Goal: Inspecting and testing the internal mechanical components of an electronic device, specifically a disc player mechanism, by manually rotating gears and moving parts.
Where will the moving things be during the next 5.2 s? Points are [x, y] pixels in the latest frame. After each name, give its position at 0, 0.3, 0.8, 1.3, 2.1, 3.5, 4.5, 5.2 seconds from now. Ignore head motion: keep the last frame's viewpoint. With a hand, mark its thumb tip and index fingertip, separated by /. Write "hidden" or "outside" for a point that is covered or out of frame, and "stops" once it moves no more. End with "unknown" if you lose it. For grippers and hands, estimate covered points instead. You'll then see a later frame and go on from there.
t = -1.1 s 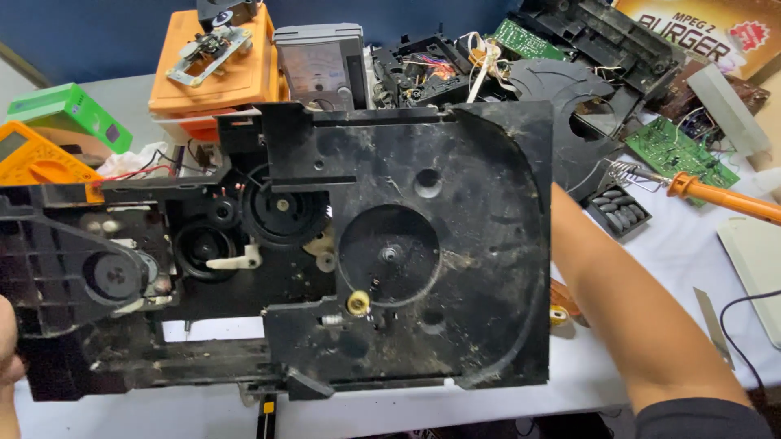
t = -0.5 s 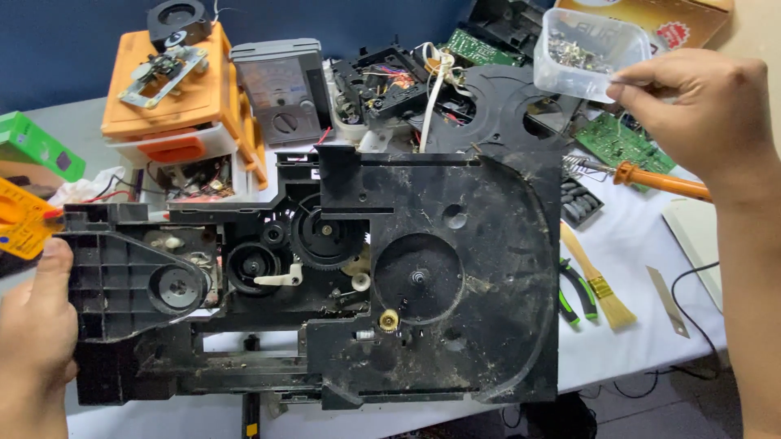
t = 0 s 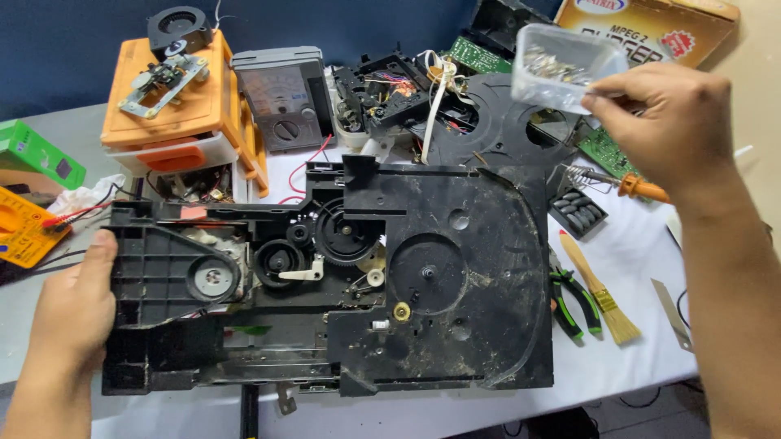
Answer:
black disc player tray mechanism: [348, 285] [354, 284] [374, 281] [377, 285] [356, 298] [377, 285] [386, 181] [354, 142]
clear plastic tub of screws: [566, 69] [476, 65] [418, 42] [324, 60] outside [39, 318] stops
left hand: [107, 232]/[116, 293] [134, 226]/[142, 292] [180, 243]/[214, 272] [198, 264]/[214, 286] [202, 285]/[220, 279] [365, 235]/[334, 216] [362, 61]/[345, 39] [264, 126]/[213, 89]
right hand: [589, 93]/[592, 89] [503, 87]/[505, 85] [445, 66]/[447, 63] [356, 77]/[358, 77] [46, 260]/[52, 267] [380, 175]/[382, 185] [516, 11]/[558, 76] [495, 69]/[488, 103]

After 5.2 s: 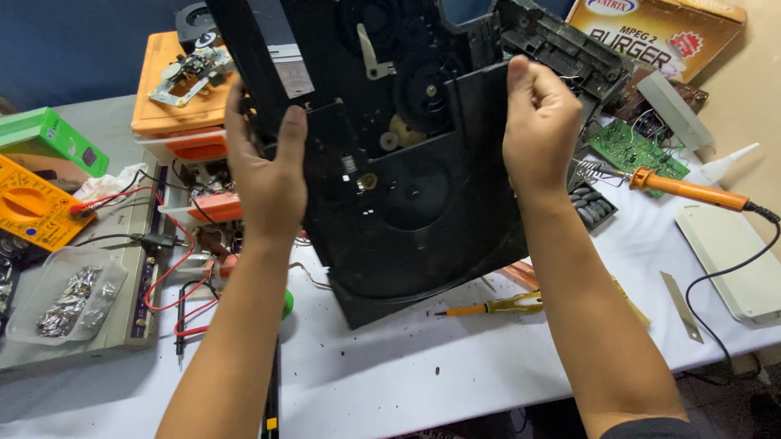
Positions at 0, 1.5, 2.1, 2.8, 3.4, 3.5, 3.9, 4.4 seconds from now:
black disc player tray mechanism: [381, 128] [368, 154] [367, 153] [368, 151] [366, 152] [367, 152] [369, 156] [370, 160]
left hand: [299, 110]/[251, 74] [306, 117]/[286, 101] [297, 119]/[284, 106] [309, 116]/[294, 105] [295, 117]/[284, 108] [296, 117]/[285, 108] [306, 120]/[291, 109] [309, 117]/[280, 103]
right hand: [518, 60]/[508, 94] [481, 125]/[466, 177] [481, 128]/[463, 174] [484, 130]/[461, 171] [484, 133]/[461, 166] [484, 133]/[462, 166] [478, 134]/[461, 173] [472, 149]/[457, 161]

